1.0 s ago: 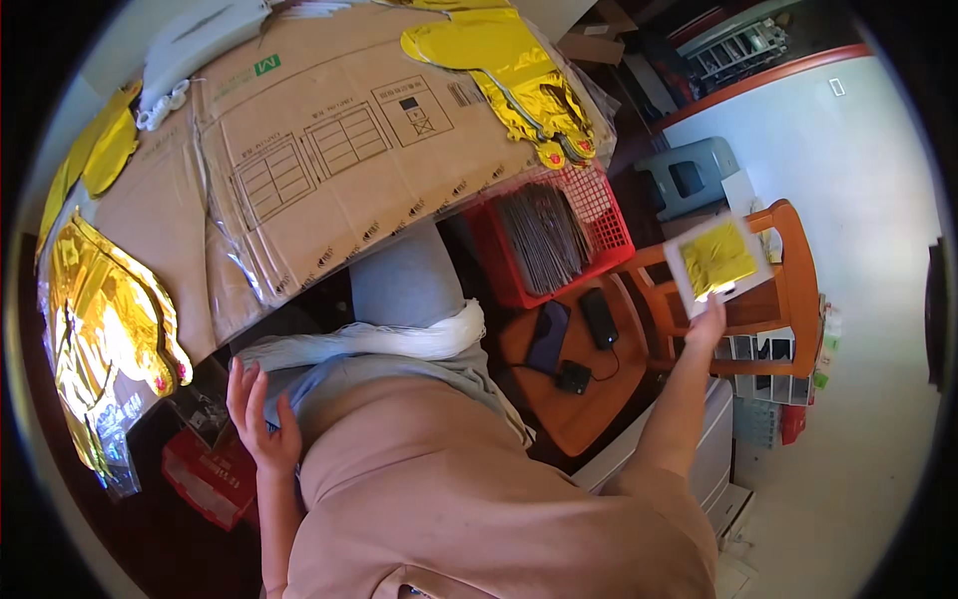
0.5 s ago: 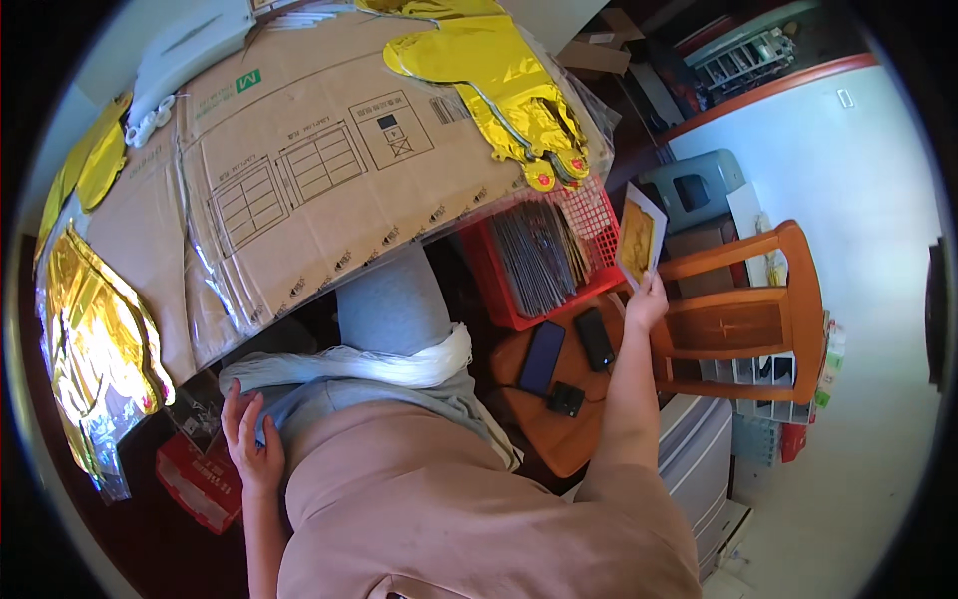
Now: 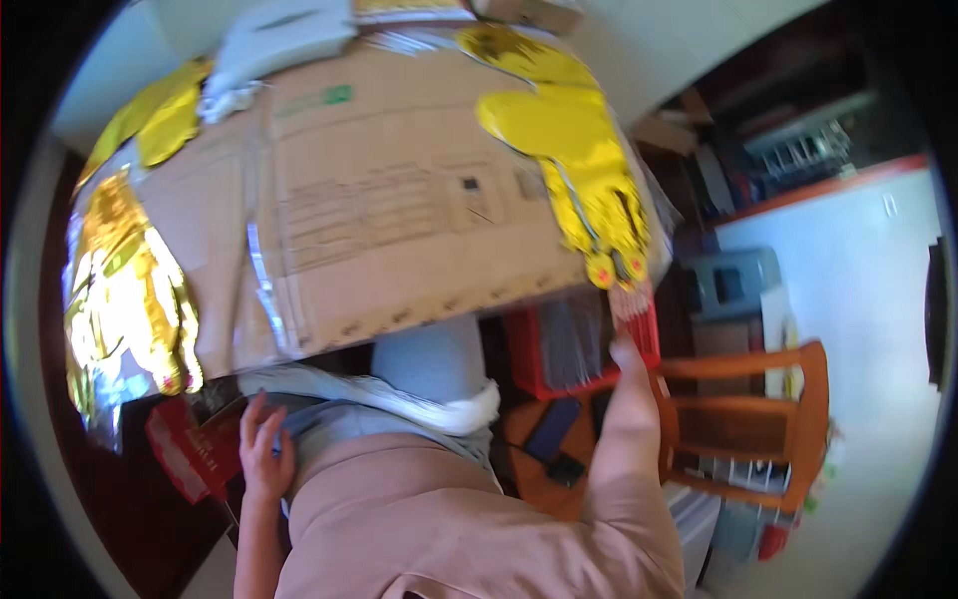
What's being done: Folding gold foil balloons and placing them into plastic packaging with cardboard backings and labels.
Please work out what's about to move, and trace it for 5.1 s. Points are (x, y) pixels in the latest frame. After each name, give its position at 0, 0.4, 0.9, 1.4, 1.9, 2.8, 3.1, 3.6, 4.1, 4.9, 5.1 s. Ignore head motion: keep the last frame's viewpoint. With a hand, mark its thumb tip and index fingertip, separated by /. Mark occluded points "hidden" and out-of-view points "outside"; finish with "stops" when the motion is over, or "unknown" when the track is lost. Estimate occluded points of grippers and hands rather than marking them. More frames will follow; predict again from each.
gold foil letter A balloon: (129, 292) (129, 292) (129, 292) (125, 285) (128, 282) (123, 259) (71, 228) hidden (59, 180) (339, 205) (358, 204)
left hand: (279, 430)/(280, 410) (283, 416)/(286, 401) (188, 391)/(176, 367) (179, 361)/(174, 360) (158, 333)/(164, 339) (45, 285)/(62, 294) unknown
right hand: (614, 334)/(616, 317) (579, 348)/(576, 349) (337, 286)/(329, 283) (193, 311)/(180, 303) (176, 337)/(158, 265) (191, 332)/(166, 310) (190, 325)/(177, 303) (194, 326)/(183, 299) (138, 208)/(153, 222) (449, 169)/(442, 138) (480, 161)/(477, 136)

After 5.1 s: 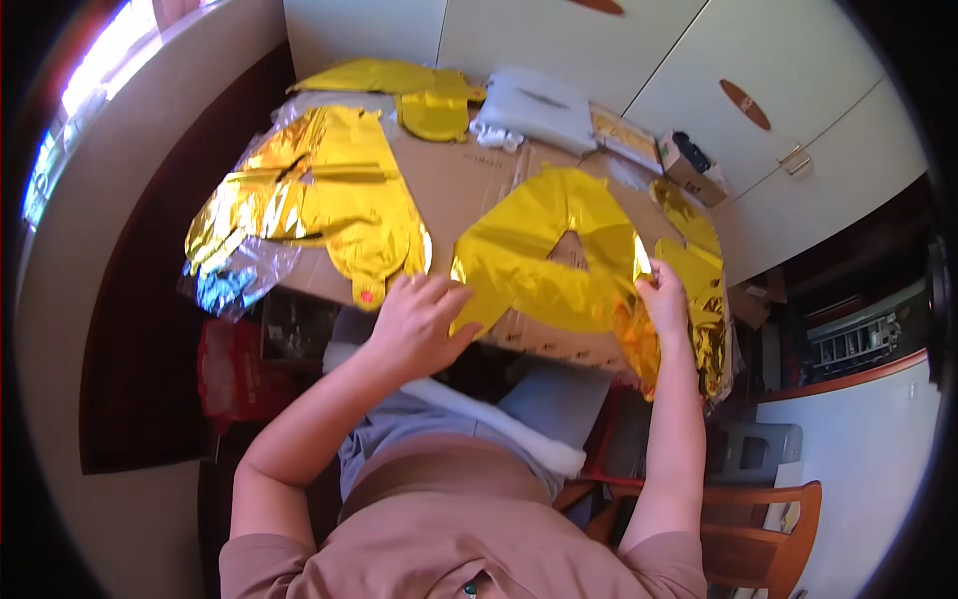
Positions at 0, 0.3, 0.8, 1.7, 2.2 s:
left hand: (474, 326)/(470, 287) (480, 321)/(478, 286) (470, 326)/(473, 302) (476, 309)/(475, 273) (449, 295)/(451, 270)

